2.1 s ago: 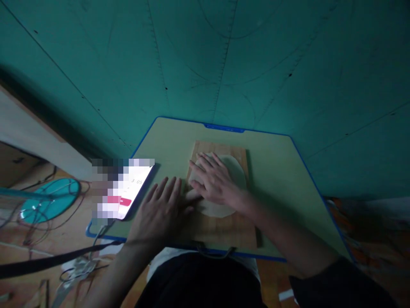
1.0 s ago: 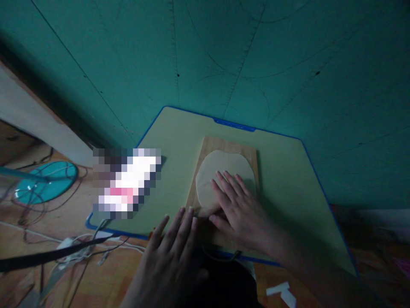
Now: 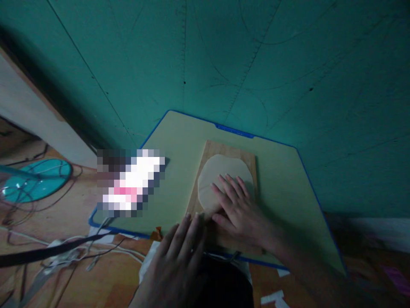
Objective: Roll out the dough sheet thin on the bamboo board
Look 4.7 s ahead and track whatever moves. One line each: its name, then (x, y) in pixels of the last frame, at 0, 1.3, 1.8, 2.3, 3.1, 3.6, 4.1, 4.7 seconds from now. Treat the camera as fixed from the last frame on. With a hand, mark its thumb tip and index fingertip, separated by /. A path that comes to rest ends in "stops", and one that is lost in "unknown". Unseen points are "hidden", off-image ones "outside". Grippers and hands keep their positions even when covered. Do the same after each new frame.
wooden rolling pin: (209, 216) (209, 160) (209, 168) (200, 184) (197, 182) (193, 187) (194, 192) (213, 223)
left hand: (212, 267)/(209, 228) (203, 161)/(206, 158) (210, 154)/(208, 152) (197, 169)/(200, 155) (190, 182)/(193, 164) (177, 200)/(186, 173) (172, 196)/(186, 175) (187, 256)/(212, 237)
right hand: (212, 215)/(210, 186) (210, 172)/(207, 165) (211, 169)/(214, 162) (202, 196)/(201, 173) (205, 196)/(199, 175) (204, 203)/(199, 180) (203, 217)/(203, 186) (225, 191)/(222, 175)

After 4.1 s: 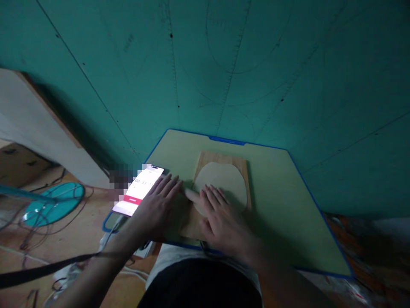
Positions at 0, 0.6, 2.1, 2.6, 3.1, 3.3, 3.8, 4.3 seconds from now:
wooden rolling pin: (192, 196) (209, 221) (233, 244) (243, 244) (223, 196) (222, 196) (237, 206) (236, 205)
left hand: (173, 201)/(184, 182) (186, 251)/(207, 233) (210, 299)/(237, 294) (211, 291)/(238, 279) (197, 216)/(215, 200) (209, 216)/(224, 194) (232, 246)/(244, 210) (220, 218)/(232, 203)
right hand: (200, 217)/(199, 190) (219, 193)/(217, 179) (253, 229)/(247, 208) (266, 223)/(256, 213) (233, 171)/(230, 174) (219, 165)/(218, 167) (236, 187)/(231, 171) (246, 190)/(239, 180)

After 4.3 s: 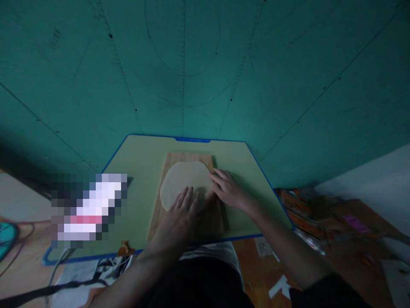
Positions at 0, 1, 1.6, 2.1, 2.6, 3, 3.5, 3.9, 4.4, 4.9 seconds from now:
wooden rolling pin: (206, 198) (203, 194) (203, 194) (198, 200) (190, 211) (197, 196) (182, 186) (178, 187) (181, 192) (195, 210)
left hand: (192, 214)/(201, 197) (191, 190)/(190, 180) (193, 171)/(189, 171) (181, 185)/(183, 175) (164, 206)/(171, 191) (184, 182)/(184, 173) (162, 189)/(161, 194) (170, 196)/(173, 182) (181, 208)/(177, 186) (199, 249)/(201, 212)
right hand: (213, 183)/(207, 175) (219, 202)/(214, 185) (219, 201)/(216, 186) (213, 225)/(216, 196) (211, 251)/(203, 225) (218, 189)/(221, 199) (192, 160)/(197, 168) (169, 156)/(171, 160) (178, 169)/(175, 158) (198, 196)/(190, 182)

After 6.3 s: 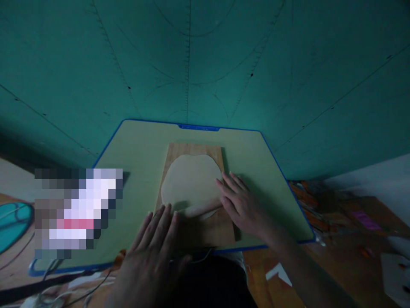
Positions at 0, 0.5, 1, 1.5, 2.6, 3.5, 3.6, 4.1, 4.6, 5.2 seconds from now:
wooden rolling pin: (199, 209) (196, 209) (197, 208) (195, 201) (203, 224) (172, 189) (175, 182) (174, 187) (175, 181) (171, 167)
left hand: (185, 251)/(179, 213) (181, 239)/(174, 203) (182, 232)/(175, 196) (185, 213)/(175, 184) (177, 266)/(187, 233) (160, 173)/(157, 163) (161, 160)/(160, 156) (160, 178)/(156, 169) (163, 166)/(159, 161) (156, 153)/(156, 155)
right hand: (222, 197)/(214, 180) (218, 211)/(214, 187) (215, 212)/(214, 182) (214, 195)/(215, 174) (228, 229)/(229, 201) (179, 190)/(181, 169) (178, 174)/(183, 159) (180, 184)/(184, 166) (178, 167)/(184, 154) (175, 139)/(178, 141)

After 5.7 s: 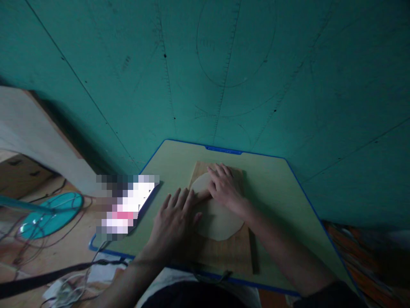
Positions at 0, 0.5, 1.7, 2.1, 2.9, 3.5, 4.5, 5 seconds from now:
wooden rolling pin: (199, 198) (192, 183) (206, 202) (205, 190) (209, 192) (209, 183) (202, 183) (219, 176)
left hand: (197, 212)/(194, 193) (184, 183)/(182, 176) (190, 223)/(198, 205) (198, 178)/(191, 175) (200, 177)/(195, 170) (204, 162)/(200, 165) (203, 162)/(202, 166) (226, 154)/(222, 150)
right hand: (210, 180)/(207, 168) (194, 159)/(190, 155) (219, 190)/(213, 180) (216, 182)/(218, 171) (217, 196)/(218, 177) (216, 182)/(218, 171) (200, 209)/(199, 184) (225, 186)/(224, 173)

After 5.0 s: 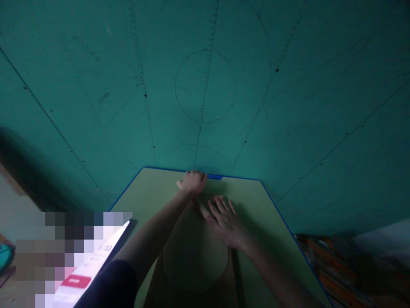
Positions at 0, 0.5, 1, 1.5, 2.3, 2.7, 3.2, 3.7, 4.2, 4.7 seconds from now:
wooden rolling pin: (201, 205) (201, 227) (208, 210) (208, 216) (208, 209) (206, 233) (222, 242) (228, 226) (224, 226) (226, 224)
left hand: (207, 180)/(203, 176) (192, 222)/(193, 208) (205, 195)/(198, 186) (202, 205)/(196, 196) (201, 192)/(197, 187) (195, 225)/(194, 217) (221, 215)/(218, 211) (235, 198)/(227, 197) (221, 207)/(218, 200) (222, 210)/(217, 204)
right hand: (207, 217)/(205, 202) (228, 241)/(211, 224) (223, 194)/(221, 194) (222, 209)/(220, 207) (221, 202)/(221, 200) (224, 260)/(215, 235) (229, 256)/(231, 235) (243, 225)/(241, 219) (234, 229)/(238, 219) (238, 224)/(240, 224)

